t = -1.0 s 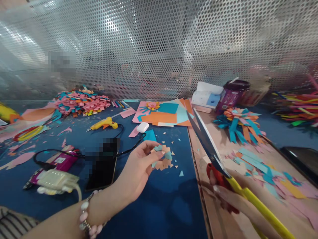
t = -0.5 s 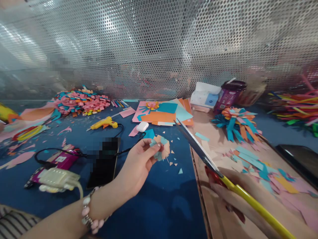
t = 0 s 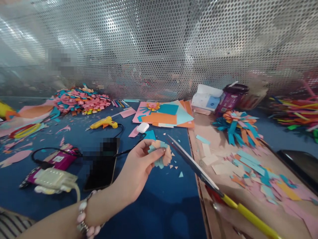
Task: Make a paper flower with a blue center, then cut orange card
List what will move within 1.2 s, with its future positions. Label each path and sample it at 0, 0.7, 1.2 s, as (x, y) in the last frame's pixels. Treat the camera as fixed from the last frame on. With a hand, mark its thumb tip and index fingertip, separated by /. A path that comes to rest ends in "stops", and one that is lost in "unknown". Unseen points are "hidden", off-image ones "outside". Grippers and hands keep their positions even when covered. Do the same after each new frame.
scissors with red and yellow handles: (220, 187) (221, 200) (222, 203)
peach and light blue paper flower ring: (160, 153) (164, 158) (165, 161)
left hand: (166, 147)/(160, 148) (167, 151)/(158, 152) (168, 154)/(158, 154)

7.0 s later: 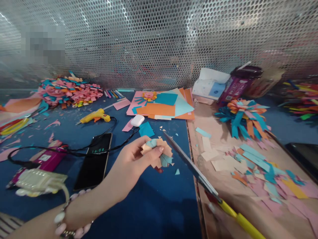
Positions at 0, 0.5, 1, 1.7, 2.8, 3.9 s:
scissors with red and yellow handles: hidden (201, 120) (196, 117) (189, 114) stops
peach and light blue paper flower ring: (158, 153) (118, 120) (135, 128) (137, 131) (132, 129) (129, 130)
tiny paper clippings: (170, 164) (170, 164) (170, 164) (162, 162) (161, 167) (165, 150)
left hand: (163, 147)/(164, 153) (121, 115)/(120, 115) (138, 127)/(139, 126) (139, 128)/(140, 127) (137, 126)/(137, 125) (134, 127)/(132, 126)

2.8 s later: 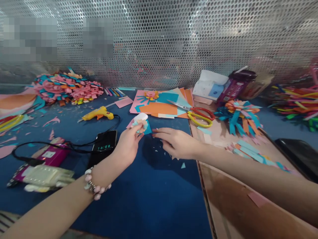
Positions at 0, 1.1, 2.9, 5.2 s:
scissors with red and yellow handles: (192, 113) (192, 113) hidden (211, 139)
peach and light blue paper flower ring: (140, 126) (137, 127) (155, 136) (161, 142)
tiny paper clippings: (175, 158) (174, 143) hidden hidden
left hand: (144, 123)/(144, 122) (142, 124)/(140, 123) (159, 132)/(159, 132) (165, 136)/(166, 144)
right hand: (162, 144)/(151, 139) (181, 156)/(177, 140) unknown

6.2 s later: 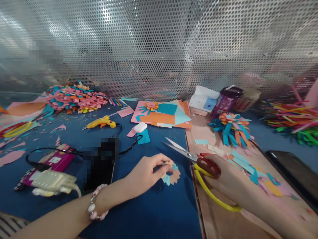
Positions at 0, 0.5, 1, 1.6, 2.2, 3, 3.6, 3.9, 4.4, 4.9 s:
scissors with red and yellow handles: (198, 163) (181, 141) (176, 137) stops
peach and light blue paper flower ring: (170, 174) (169, 172) (165, 165) (169, 165) (169, 162) (168, 163) (167, 157) (166, 157) (166, 157) (169, 161)
left hand: (172, 166)/(174, 167) (170, 164)/(168, 167) (166, 161)/(167, 158) (167, 163)/(164, 150) (167, 158)/(164, 162) (166, 158)/(161, 164) (164, 153)/(161, 159) (164, 153)/(162, 158) (164, 153)/(162, 159) (166, 157)/(165, 159)
right hand: (201, 173)/(198, 162) (183, 150)/(182, 142) (164, 154)/(164, 150) (168, 155)/(168, 160) (173, 150)/(174, 159) (170, 153)/(171, 160) (169, 152)/(171, 154) (171, 152)/(171, 157) (169, 153)/(169, 151) (172, 155)/(171, 162)

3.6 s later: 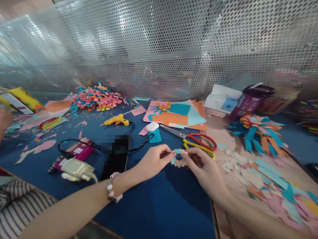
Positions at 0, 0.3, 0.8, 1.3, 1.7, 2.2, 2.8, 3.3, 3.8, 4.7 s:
peach and light blue paper flower ring: (179, 158) (179, 157) (179, 158) (182, 161) (180, 156) (179, 156) (184, 153) (193, 145) (206, 134) (277, 115)
small blue paper square: (155, 136) (155, 136) (155, 136) (155, 136) (155, 136) (155, 136) (156, 135) (181, 157) (186, 165) (244, 191)
left hand: (176, 154)/(172, 160) (176, 153)/(174, 158) (176, 153)/(173, 159) (178, 157)/(177, 159) (177, 154)/(171, 161) (176, 153)/(169, 162) (164, 151)/(164, 140) (176, 163)/(178, 158) (180, 170)/(183, 160) (233, 190)/(223, 195)
right hand: (182, 153)/(183, 155) (184, 153)/(184, 158) (181, 154)/(181, 151) (185, 156)/(184, 163) (184, 152)/(183, 154) (183, 154)/(189, 167) (189, 150)/(197, 164) (198, 143)/(198, 155) (211, 134)/(211, 146) (294, 108)/(285, 130)

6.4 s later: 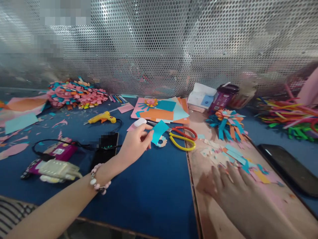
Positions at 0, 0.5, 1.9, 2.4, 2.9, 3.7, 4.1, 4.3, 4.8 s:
small blue paper square: (159, 131) (160, 135) (155, 160) (162, 158) (167, 154) (172, 155) stops
left hand: (153, 132)/(153, 133) (156, 134)/(154, 135) (155, 153)/(147, 158) (161, 151)/(157, 154) (163, 157)/(163, 153) (168, 157)/(166, 156) (166, 151)/(164, 150) (166, 151)/(162, 152) (167, 153)/(166, 150)
right hand: (207, 194)/(194, 177) (210, 168)/(202, 152) (163, 134)/(165, 136) (176, 129)/(176, 137) (171, 150)/(171, 151) (169, 158)/(168, 150) (169, 152)/(166, 158) (169, 152)/(165, 153) (170, 150)/(168, 155)

